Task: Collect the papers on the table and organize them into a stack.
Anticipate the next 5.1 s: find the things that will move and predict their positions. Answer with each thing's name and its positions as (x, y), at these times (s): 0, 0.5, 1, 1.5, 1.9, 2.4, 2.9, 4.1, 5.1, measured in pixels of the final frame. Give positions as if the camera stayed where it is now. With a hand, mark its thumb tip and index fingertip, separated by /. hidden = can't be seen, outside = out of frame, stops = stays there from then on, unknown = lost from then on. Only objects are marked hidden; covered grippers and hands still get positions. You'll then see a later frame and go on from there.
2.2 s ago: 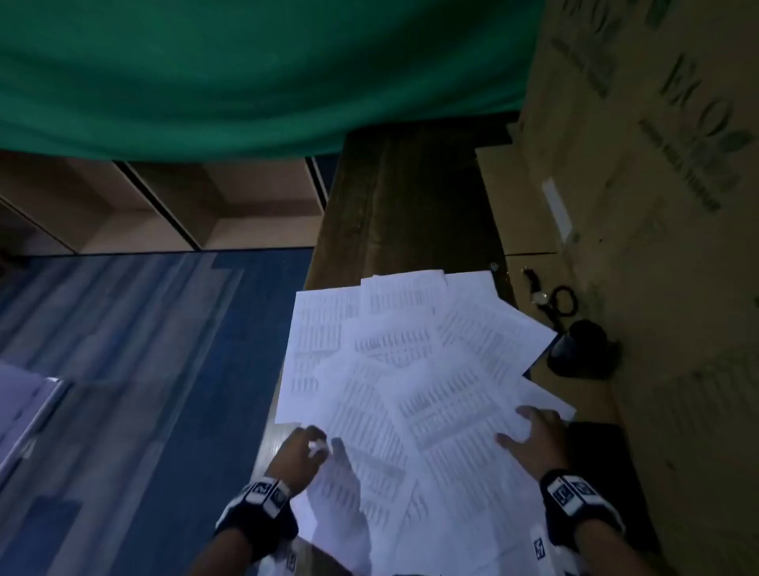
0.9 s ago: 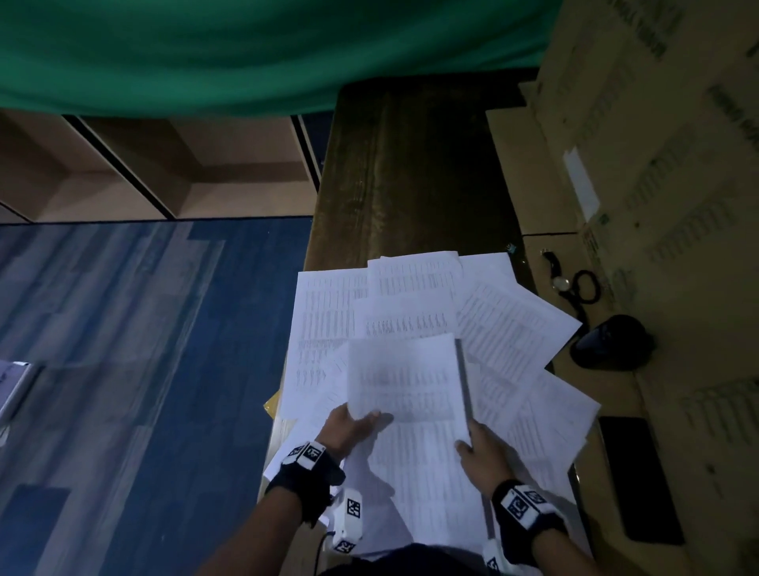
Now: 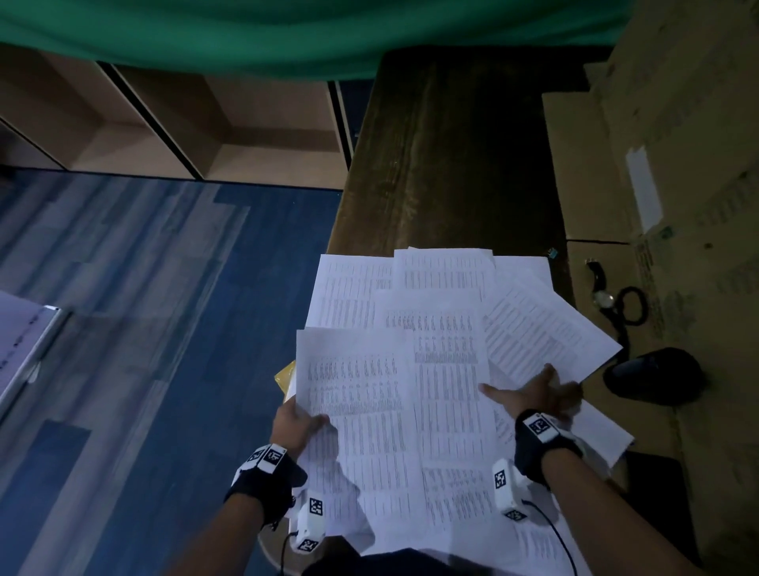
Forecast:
stack of printed papers: (359, 433) (359, 431) (362, 430) (361, 428) (376, 423) (395, 426) (360, 422) (363, 430) (359, 421)
few printed sheets: (546, 333) (543, 333) (534, 338) (550, 331) (577, 235) (424, 408) hidden hidden hidden
few printed sheets: (441, 344) (441, 344) (441, 344) (441, 344) (441, 344) (441, 344) (441, 344) (441, 344) (427, 305)
left hand: (325, 420)/(316, 409) (325, 419)/(317, 408) (326, 417)/(318, 406) (325, 413)/(321, 403) (334, 401)/(334, 394) (350, 379)/(365, 392) (323, 415)/(320, 408) (316, 423)/(316, 415) (321, 419)/(318, 406)
right hand: (483, 390)/(551, 369) (507, 373)/(555, 346) (550, 344)/(588, 317) (576, 325)/(592, 332) (656, 214)/(655, 223) (464, 353)/(465, 343) (490, 362)/(493, 341) (466, 360)/(506, 311) (458, 287)/(468, 259)

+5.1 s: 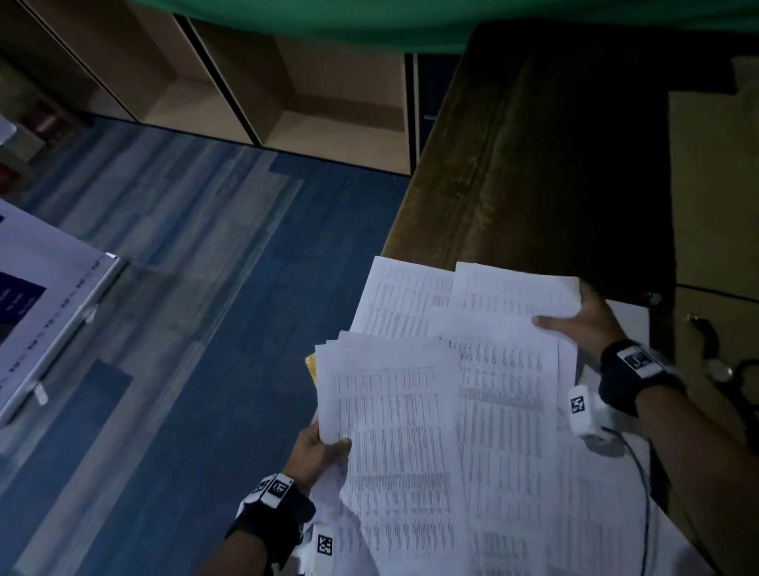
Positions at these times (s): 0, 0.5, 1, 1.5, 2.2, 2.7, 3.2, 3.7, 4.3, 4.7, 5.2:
stack of printed papers: (391, 451) (397, 442) (401, 461) (384, 434) (428, 467) (423, 469) (396, 432) (404, 460) (409, 469) (393, 474) (398, 475)
few printed sheets: (510, 368) (510, 393) (701, 287) (525, 401) (481, 455) hidden hidden hidden hidden hidden hidden
few printed sheets: hidden hidden hidden hidden hidden hidden hidden hidden (591, 530) (591, 530) (639, 552)
left hand: (351, 444)/(350, 426) (346, 430)/(350, 429) (353, 443)/(350, 456) (377, 439)/(378, 437) (369, 430)/(374, 447) (370, 435)/(371, 432) (352, 436)/(352, 426) (355, 460)/(360, 458) (370, 459)/(366, 446) (354, 463)/(353, 456) (356, 459)/(354, 452)
right hand: (531, 324)/(548, 291) (533, 401)/(541, 380) (732, 303)/(703, 302) (579, 378)/(585, 354) (514, 420)/(516, 404) (481, 506)/(482, 471) (488, 541)/(484, 500) (624, 393)/(627, 374) (464, 487)/(465, 481) (572, 485)/(611, 427) (641, 459)/(660, 423)

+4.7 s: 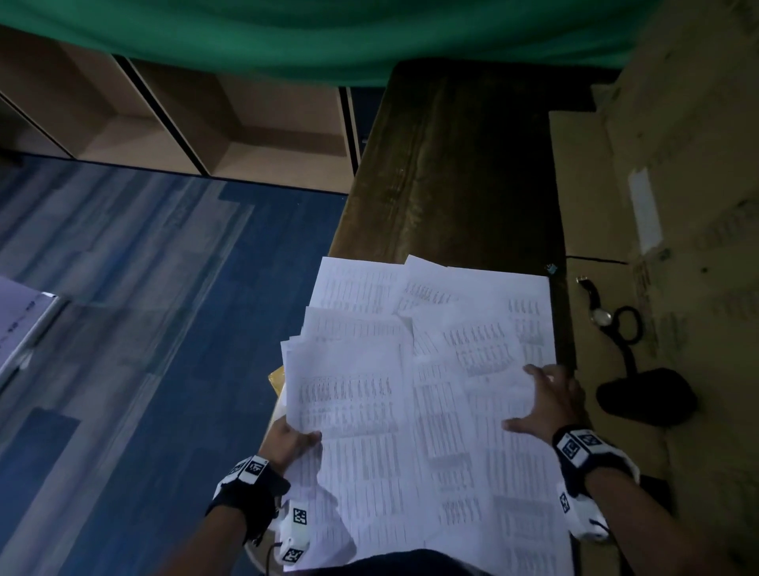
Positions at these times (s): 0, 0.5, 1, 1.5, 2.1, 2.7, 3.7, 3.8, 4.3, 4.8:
stack of printed papers: (353, 442) (358, 442) (371, 441) (379, 435) (391, 419) (399, 433) (359, 440) (358, 434) (363, 422) (385, 435)
few printed sheets: (516, 451) (538, 445) (490, 321) (437, 447) hidden hidden hidden hidden hidden hidden
few printed sheets: hidden hidden hidden hidden hidden (489, 355) (451, 421) (459, 410) (525, 308) hidden
left hand: (317, 438)/(315, 432) (319, 433)/(316, 428) (331, 421)/(329, 417) (338, 423)/(336, 427) (352, 438)/(348, 428) (362, 432)/(358, 422) (307, 429)/(307, 424) (305, 426)/(304, 423) (308, 411)/(308, 417) (354, 421)/(346, 411)
right hand: (502, 423)/(528, 372) (542, 384)/(554, 355) (548, 285)/(581, 218) (430, 356)/(426, 342) (432, 324)/(425, 308) (430, 392)/(430, 382) (452, 422)/(463, 393) (471, 410)/(482, 391) (562, 322)/(572, 302) (419, 413)/(440, 413)

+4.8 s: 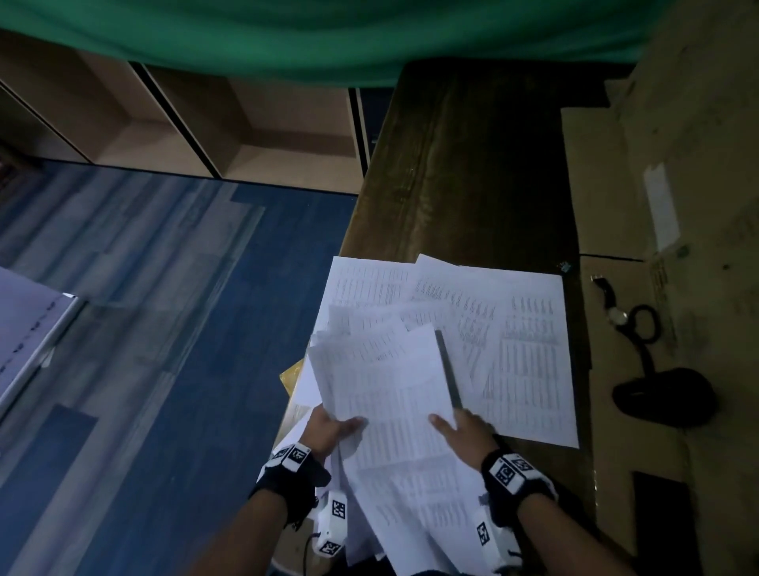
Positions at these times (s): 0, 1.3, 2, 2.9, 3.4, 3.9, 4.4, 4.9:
stack of printed papers: (397, 433) (361, 432) (387, 434) (382, 421) (364, 440) (309, 426) (297, 427) (284, 420)
few printed sheets: (516, 350) (442, 319) (487, 234) hidden hidden hidden hidden hidden
few printed sheets: (368, 285) (368, 285) (368, 285) (368, 285) (368, 285) (368, 285) (368, 285) (339, 320)
left hand: (366, 419)/(358, 410) (307, 419)/(304, 417) (336, 404)/(337, 403) (306, 370)/(336, 381) (328, 421)/(328, 408) (259, 430)/(254, 428) (246, 431)/(239, 424) (240, 437)/(233, 427)
right hand: (431, 412)/(452, 413) (457, 370)/(506, 337) (493, 305)/(530, 275) (447, 402)/(457, 394) (417, 443)/(421, 449) (414, 423)/(435, 375) (406, 434)/(427, 400) (406, 321)/(419, 324)

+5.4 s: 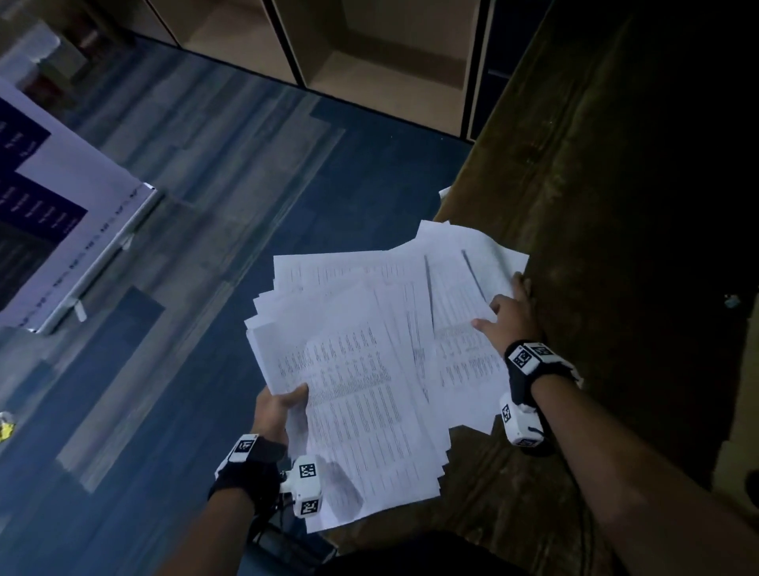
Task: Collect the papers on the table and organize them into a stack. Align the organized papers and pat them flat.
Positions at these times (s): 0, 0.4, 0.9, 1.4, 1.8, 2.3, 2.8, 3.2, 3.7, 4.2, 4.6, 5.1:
stack of printed papers: (350, 386) (393, 396) (466, 469) (495, 444) (521, 431) (511, 455) (516, 464) (608, 372) (621, 377) (667, 352) (636, 390) (638, 403)
few printed sheets: (465, 321) (506, 326) (656, 346) hidden hidden hidden hidden hidden hidden hidden hidden hidden
left hand: (308, 391)/(302, 376) (349, 385)/(349, 369) (437, 410)/(431, 403) (469, 408)/(456, 402) (469, 418)/(481, 396) (460, 420)/(469, 409) (471, 419)/(469, 412) (515, 338)/(512, 336) (518, 371)/(530, 328) (556, 341)/(549, 321) (598, 377)/(554, 322) (589, 303)/(561, 333)
right hand: (474, 321)/(491, 319) (505, 321)/(562, 272) outside (548, 448)/(555, 433) (597, 457)/(633, 410) (573, 456)/(582, 432) (576, 488)/(580, 423) (713, 436)/(705, 362) (651, 419)/(675, 395) (675, 408)/(738, 372) (633, 427)/(687, 390) (601, 413)/(631, 383)

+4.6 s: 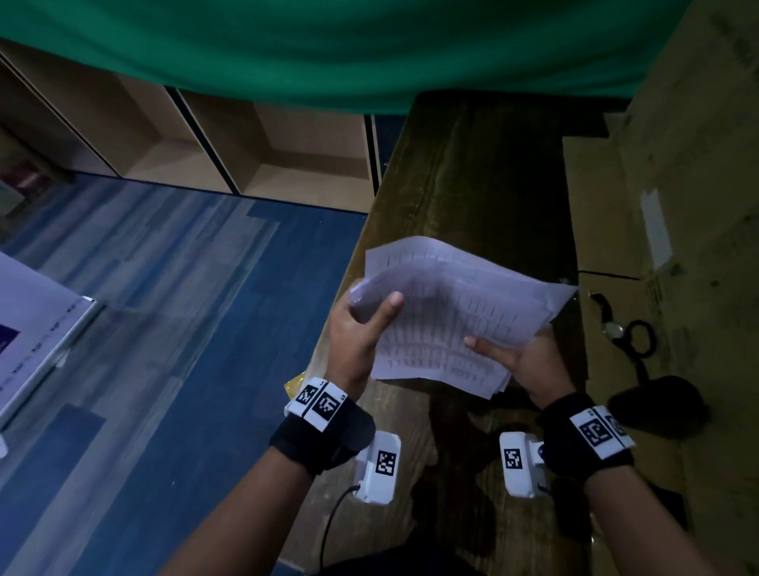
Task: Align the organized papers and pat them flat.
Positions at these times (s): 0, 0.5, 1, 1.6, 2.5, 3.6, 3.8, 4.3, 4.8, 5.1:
stack of printed papers: (451, 315) (455, 324) (451, 326) (430, 344) (441, 359) (446, 343) (443, 350) (453, 359) (461, 354) (455, 321)
left hand: (404, 296)/(395, 286) (371, 246)/(379, 276) (393, 259)/(389, 268) (340, 331)/(339, 314) (360, 329)/(351, 364) (367, 350)/(366, 342) (369, 358)/(368, 349) (368, 365)/(374, 354) (411, 315)/(412, 311) (407, 319)/(405, 297)
right hand: (467, 347)/(489, 314) (461, 354)/(477, 331) (478, 323)/(488, 325) (517, 348)/(527, 326) (523, 348)/(535, 356) (515, 363)/(553, 356) (512, 373)/(548, 367) (526, 366)/(541, 339) (483, 336)/(490, 347) (497, 326)/(514, 302)

